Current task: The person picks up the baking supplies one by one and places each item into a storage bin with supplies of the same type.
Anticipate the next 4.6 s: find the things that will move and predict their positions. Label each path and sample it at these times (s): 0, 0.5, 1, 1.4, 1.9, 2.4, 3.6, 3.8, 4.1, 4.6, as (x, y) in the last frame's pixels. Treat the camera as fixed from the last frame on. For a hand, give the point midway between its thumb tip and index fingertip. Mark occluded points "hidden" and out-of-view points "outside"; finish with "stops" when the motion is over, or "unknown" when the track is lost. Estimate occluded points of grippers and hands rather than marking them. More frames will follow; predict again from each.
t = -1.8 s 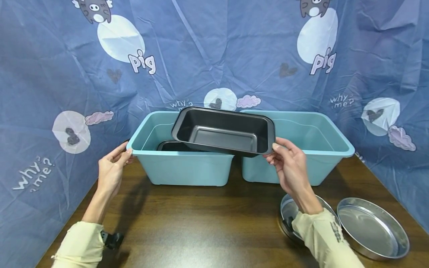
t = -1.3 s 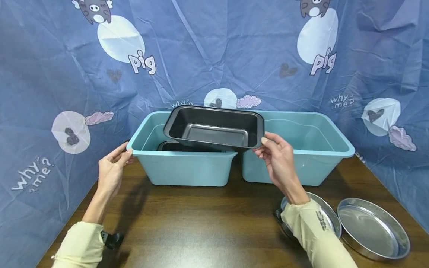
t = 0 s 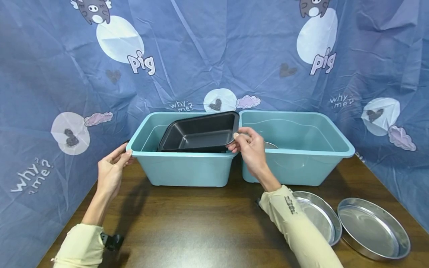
left hand: (133, 146) (133, 146) (133, 146) (134, 146) (133, 147) (133, 146) (164, 169) (177, 172) (193, 178) (214, 183)
right hand: (232, 132) (221, 133) (226, 133) (231, 136) (236, 140) (247, 146) (286, 157) (294, 158) (307, 162) (321, 163)

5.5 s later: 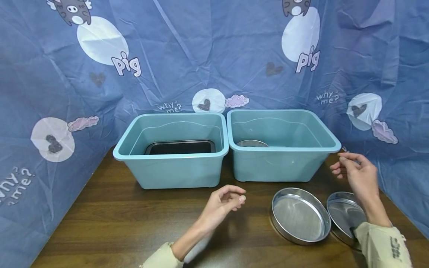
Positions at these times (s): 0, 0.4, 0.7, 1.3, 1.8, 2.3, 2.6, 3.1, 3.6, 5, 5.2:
left hand: (241, 192) (245, 195) (246, 196) (250, 199) (255, 201) (263, 201) (266, 201) (269, 202) (271, 204) stops
right hand: (331, 155) (334, 148) (332, 143) (328, 141) stops

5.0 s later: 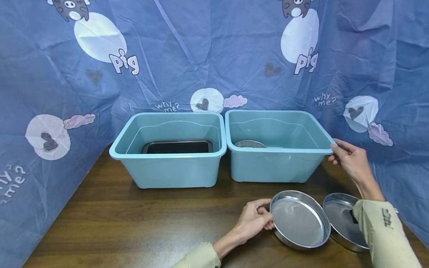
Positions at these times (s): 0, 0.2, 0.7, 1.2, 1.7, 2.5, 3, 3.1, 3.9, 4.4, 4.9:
round metal sieve: (300, 220) (301, 220) (303, 217) (304, 216) (304, 213) (301, 202) (298, 194) (298, 193) (296, 179) (290, 165) (288, 154)
left hand: (268, 205) (269, 205) (270, 202) (271, 200) (270, 198) (267, 188) (265, 182) (265, 180) (261, 168) (256, 157) (255, 146)

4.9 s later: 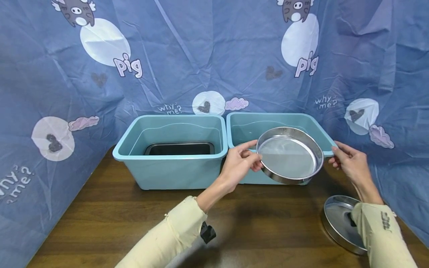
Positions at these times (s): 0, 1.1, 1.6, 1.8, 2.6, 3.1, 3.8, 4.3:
round metal sieve: (290, 156) (282, 141) (279, 136) (278, 134) (276, 130) (274, 130) (283, 146) (283, 146)
left hand: (257, 147) (251, 137) (250, 133) (250, 132) (249, 128) (249, 127) (254, 132) (259, 138)

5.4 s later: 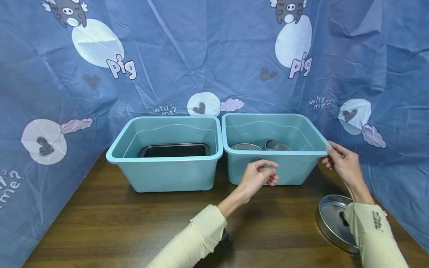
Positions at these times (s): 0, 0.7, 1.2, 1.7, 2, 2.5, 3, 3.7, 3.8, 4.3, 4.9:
left hand: (272, 167) (288, 187) (296, 194) (303, 200) (307, 202) (309, 204) (315, 207) (320, 207) (319, 206) stops

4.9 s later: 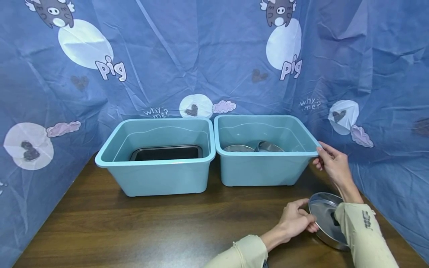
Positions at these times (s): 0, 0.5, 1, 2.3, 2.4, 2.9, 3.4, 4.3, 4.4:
round metal sieve: (331, 220) (328, 215) (324, 210) (316, 205) (314, 205) (305, 203) (301, 202) stops
left hand: (308, 205) (303, 202) (297, 197) (286, 191) (285, 191) (277, 189) (273, 188) stops

